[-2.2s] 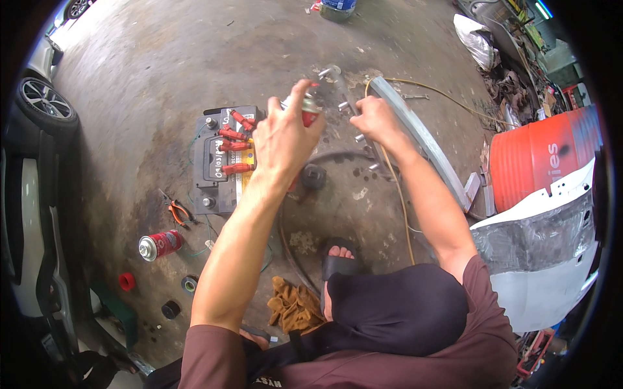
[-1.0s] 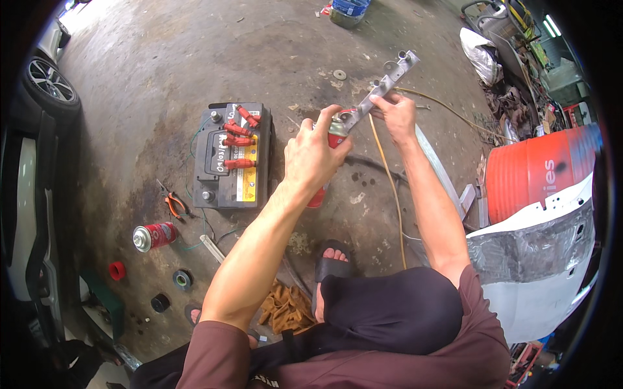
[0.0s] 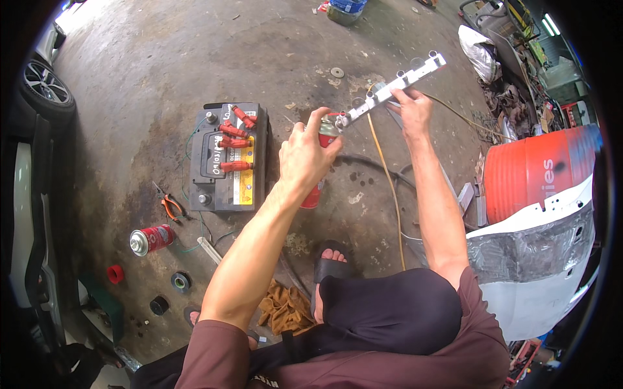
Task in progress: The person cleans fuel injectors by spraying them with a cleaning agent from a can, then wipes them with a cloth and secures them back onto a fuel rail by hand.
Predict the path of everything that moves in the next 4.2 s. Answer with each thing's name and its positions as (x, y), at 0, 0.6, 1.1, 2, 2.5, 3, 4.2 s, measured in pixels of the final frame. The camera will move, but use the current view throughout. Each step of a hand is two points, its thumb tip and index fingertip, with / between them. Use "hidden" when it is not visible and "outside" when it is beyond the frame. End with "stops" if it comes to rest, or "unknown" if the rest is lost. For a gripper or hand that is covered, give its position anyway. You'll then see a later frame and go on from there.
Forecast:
red spray can with straw: (319, 160) (317, 161) (317, 154) (324, 147) (333, 148) (323, 132) hidden
metal fuel rail: (391, 90) (394, 90) (388, 88) (384, 87) (376, 84) stops
left hand: (339, 140)/(324, 112) (337, 140)/(321, 114) (339, 134)/(321, 105) (345, 122)/(325, 91) (355, 117)/(333, 86) (347, 100)/(321, 69) unknown
right hand: (394, 89)/(391, 88) (395, 89)/(392, 87) (389, 88)/(386, 86) (376, 92)/(373, 92) (364, 96)/(365, 96) (367, 97)/(370, 95) (359, 101)/(361, 99)

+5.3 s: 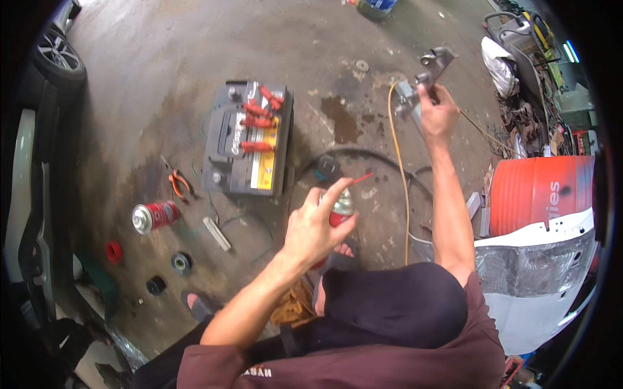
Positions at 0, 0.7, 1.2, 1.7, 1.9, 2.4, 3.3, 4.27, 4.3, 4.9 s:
red spray can with straw: (331, 226) (312, 230) (194, 302) (120, 269) (132, 258) (132, 257) stops
metal fuel rail: (426, 83) (425, 95) (402, 96) (424, 97) (435, 103) (388, 152) (364, 154) (347, 155) stops
red fuel injector: (256, 147) (256, 147) (256, 147) (256, 147) (256, 147) (256, 147) (339, 163) (333, 181) stops
left hand: (351, 213)/(343, 176) (329, 232)/(325, 190) (203, 321)/(186, 283) (120, 271)/(104, 268) (129, 261)/(114, 261) (218, 181)/(224, 162) (338, 168)/(330, 162) (333, 187)/(329, 180) (334, 186)/(330, 179) (331, 183)/(339, 187)
right hand: (418, 83)/(422, 83) (437, 90)/(435, 84) (417, 83)/(413, 81) (426, 93)/(428, 92) (436, 99)/(436, 96) (392, 129)/(387, 129) (360, 161)/(356, 154) (350, 176)/(347, 158) stops

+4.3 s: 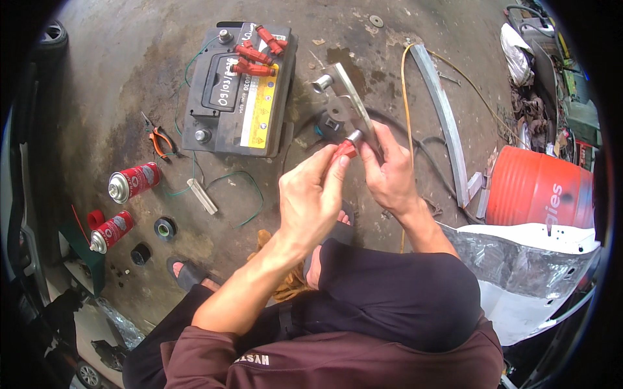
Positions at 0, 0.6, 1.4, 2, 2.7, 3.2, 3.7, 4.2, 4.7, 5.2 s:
metal fuel rail: (360, 122) (360, 124) (364, 119) (357, 121) (352, 124) (352, 128) (370, 104) (400, 123) (405, 112) (393, 115)
red fuel injector: (342, 151) (342, 154) (345, 155) (334, 148) (331, 152) (334, 157) (344, 139) (392, 84) (371, 66) (350, 83)
red fuel injector: (252, 69) (252, 69) (252, 69) (252, 69) (252, 69) (252, 69) (252, 69) (253, 69) (360, 136) (368, 150)
left hand: (343, 158)/(338, 147) (341, 154)/(347, 158) (326, 148)/(349, 158) (339, 151)/(331, 169) (336, 155)/(329, 169) (340, 159)/(330, 178) (339, 140)/(327, 150) (250, 82)/(255, 66) (359, 144)/(350, 130) (358, 165)/(362, 140)
right hand: (362, 145)/(361, 124) (364, 149)/(363, 127) (364, 144)/(366, 121) (357, 141)/(357, 121) (357, 145)/(356, 127) (359, 150)/(360, 135) (375, 129)/(375, 111) (398, 98)/(391, 90) (398, 102)/(389, 113) (384, 112)/(379, 125)

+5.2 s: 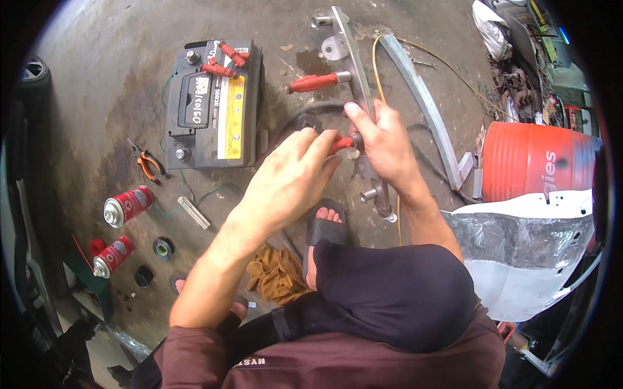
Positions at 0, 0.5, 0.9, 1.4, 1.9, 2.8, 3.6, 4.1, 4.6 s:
metal fuel rail: (362, 107) (350, 123) (350, 117) (349, 119) (351, 124) (338, 120) (369, 114) (396, 103) (390, 100)
red fuel injector: (313, 83) (299, 108) (301, 100) (299, 107) (298, 132) (291, 110) (358, 75) (372, 45) (339, 58)
red fuel injector: (339, 145) (330, 163) (326, 162) (327, 168) (335, 181) (325, 166) (361, 143) (362, 109) (342, 133)
red fuel injector: (219, 70) (219, 70) (219, 70) (219, 70) (219, 70) (219, 70) (218, 75) (330, 172) (347, 188)
left hand: (332, 161)/(331, 136) (332, 167)/(329, 157) (326, 161)/(325, 169) (332, 179)/(316, 181) (335, 175)/(335, 195) (315, 181)/(320, 162) (219, 79)/(226, 66) (328, 182)/(322, 167) (352, 198)/(346, 185)
right hand: (351, 105)/(350, 119) (336, 128)/(334, 135) (335, 122)/(336, 133) (334, 128)/(332, 134) (332, 141)/(330, 139) (325, 129)/(325, 136) (373, 98)/(360, 105) (392, 84)/(384, 83) (379, 93)/(376, 78)

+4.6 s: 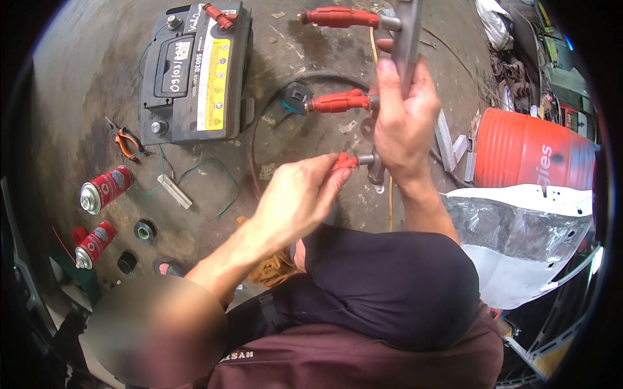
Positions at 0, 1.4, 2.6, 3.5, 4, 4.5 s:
metal fuel rail: (397, 68) (360, 83) (407, 76) (330, 124) (326, 129) (332, 119)
red fuel injector: (341, 18) (292, 51) (375, 76) (285, 146) (289, 162) (301, 161)
red fuel injector: (340, 101) (314, 129) (374, 128) (313, 189) (325, 196) (347, 190)
red fuel injector: (342, 163) (333, 177) (375, 166) (336, 217) (350, 223) (377, 214)
red fuel injector: (219, 17) hidden (224, 17) (231, 88) (221, 111) (211, 112)
left hand: (347, 175)/(340, 159) (338, 191)/(333, 183) (208, 19)/(224, 6) (253, 96)/(245, 96) (232, 126)/(216, 130) (224, 120)/(215, 111)
right hand: (386, 59)/(381, 43) (341, 79)/(335, 68) (405, 70)/(385, 69) (323, 135)/(313, 91) (320, 144)/(305, 104) (325, 135)/(302, 107)

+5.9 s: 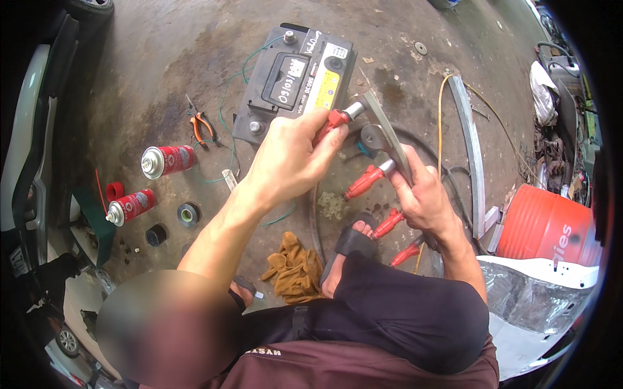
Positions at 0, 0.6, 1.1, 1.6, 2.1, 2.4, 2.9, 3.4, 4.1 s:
metal fuel rail: (401, 162) (396, 168) (391, 167) (390, 164) (389, 168) (394, 168) (397, 166) (396, 166) (402, 169)
red fuel injector: (364, 182) (358, 188) (352, 188) (351, 183) (351, 189) (356, 191) (360, 189) (358, 190) (365, 193)
red fuel injector: (331, 124) (326, 128) (320, 124) (325, 122) (318, 123) (318, 137) (328, 132) (325, 132) (336, 138)
left hand: (343, 132)/(334, 129) (332, 138)/(323, 137) (331, 128)/(321, 143) (331, 129)/(323, 127) (326, 121)/(318, 146) (314, 117)/(320, 149) (322, 120)/(322, 157) (324, 121)/(319, 159) (332, 125)/(332, 163)
right hand: (392, 175)/(387, 145) (389, 182)/(385, 155) (386, 186)/(383, 156) (387, 183)/(385, 153) (389, 187)/(385, 156) (391, 183)/(387, 153) (393, 180)/(388, 146) (393, 181)/(388, 150) (396, 185)/(394, 153)

